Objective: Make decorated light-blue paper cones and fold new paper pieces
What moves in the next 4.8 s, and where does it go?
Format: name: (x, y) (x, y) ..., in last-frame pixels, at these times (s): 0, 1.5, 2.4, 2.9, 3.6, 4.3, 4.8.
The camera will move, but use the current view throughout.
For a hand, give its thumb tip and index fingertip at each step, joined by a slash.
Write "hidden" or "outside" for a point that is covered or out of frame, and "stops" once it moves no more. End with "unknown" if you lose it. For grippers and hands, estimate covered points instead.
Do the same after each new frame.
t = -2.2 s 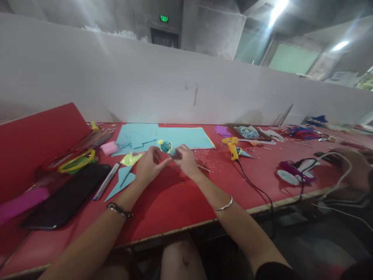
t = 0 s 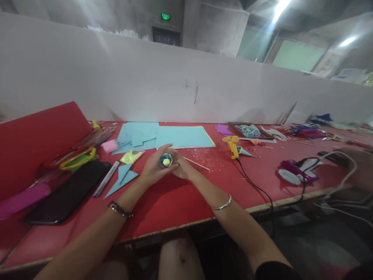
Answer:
light-blue paper cone with yellow decorations: (166, 161) hidden (158, 162) stops
small clear bag of yellow clay: (131, 157) (136, 155) (152, 150) (158, 155) (161, 156) (167, 160) (164, 159)
left hand: (176, 164)/(173, 146) (143, 155)/(130, 148) (153, 154)/(154, 139) (164, 159)/(161, 144) (166, 162)/(164, 150) (172, 168)/(171, 155) (170, 165)/(168, 152)

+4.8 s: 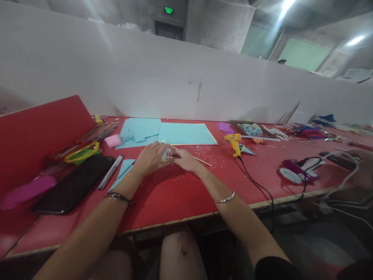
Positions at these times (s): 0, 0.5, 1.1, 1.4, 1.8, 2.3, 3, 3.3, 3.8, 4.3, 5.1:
small clear bag of yellow clay: (167, 155) (165, 154) (161, 151) (155, 147) (150, 151) (146, 153) stops
left hand: (172, 160)/(171, 148) (172, 158)/(169, 146) (168, 155)/(165, 143) (164, 150)/(156, 136) (155, 150)/(148, 138) (149, 153)/(143, 146) stops
right hand: (167, 159)/(164, 158) (169, 154)/(165, 153) (178, 140)/(174, 146) (172, 149)/(172, 147) (177, 143)/(177, 148) (177, 143)/(177, 145) (178, 143)/(178, 144) (179, 141)/(177, 143) (178, 143)/(178, 141) (177, 143)/(182, 146) (178, 143)/(176, 142)

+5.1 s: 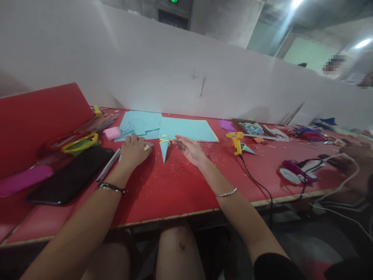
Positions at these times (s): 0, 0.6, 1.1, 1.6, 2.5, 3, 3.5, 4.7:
light-blue paper cone with yellow decorations: (164, 148) (164, 148) (168, 144) (171, 142) (179, 137) (171, 144) (167, 142) (169, 147)
small clear bag of yellow clay: (147, 147) (136, 149) stops
left hand: (149, 147)/(144, 141) (166, 147)/(157, 152) (164, 152)/(159, 154) unknown
right hand: (180, 138)/(177, 137) (179, 138)/(179, 139) (179, 139)/(178, 139) (184, 136)/(184, 135) (188, 133)/(184, 133) (181, 136)/(177, 138) (180, 138)/(177, 135) (175, 144)/(171, 139)

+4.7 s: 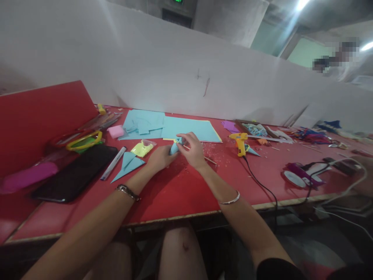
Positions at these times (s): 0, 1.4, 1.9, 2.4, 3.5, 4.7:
light-blue paper cone with yellow decorations: (175, 146) (174, 139) (150, 131) (143, 132) (161, 133) (164, 135)
small clear bag of yellow clay: (143, 149) (143, 149) hidden hidden (165, 153) (167, 153)
left hand: (180, 152)/(174, 157) (173, 147)/(168, 145) (152, 139)/(143, 138) (149, 139)/(142, 142) (168, 137)/(165, 146) (170, 141)/(166, 150)
right hand: (179, 144)/(176, 138) (181, 142)/(180, 141) (183, 142)/(180, 141) (180, 147)/(176, 146) (171, 152)/(169, 154) (168, 155)/(167, 156)

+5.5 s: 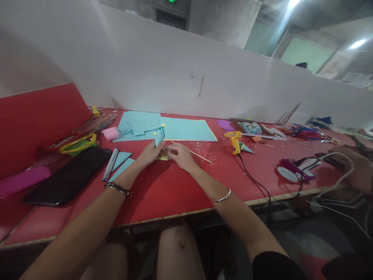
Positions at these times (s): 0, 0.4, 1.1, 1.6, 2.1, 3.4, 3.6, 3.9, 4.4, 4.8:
right hand: (168, 153)/(165, 153) (169, 154)/(166, 156) (170, 154)/(169, 155) (171, 152)/(168, 155) (177, 139)/(176, 140) (177, 137)/(176, 142) (175, 140)/(174, 140) (178, 137)/(176, 142) (175, 139)/(176, 141) (177, 137)/(176, 141)

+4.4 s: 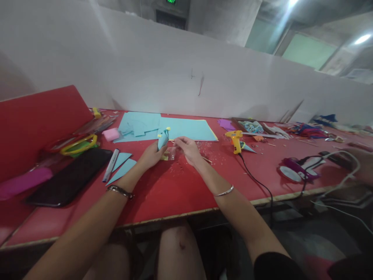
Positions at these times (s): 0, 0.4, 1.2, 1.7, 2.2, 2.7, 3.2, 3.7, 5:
right hand: (175, 139)/(176, 141) (177, 137)/(176, 141) (175, 140)/(173, 139) (177, 140)/(173, 139) (180, 137)/(175, 134) (174, 140)/(172, 138) (175, 140)/(173, 136) (175, 140)/(174, 138) (174, 150)/(168, 154)

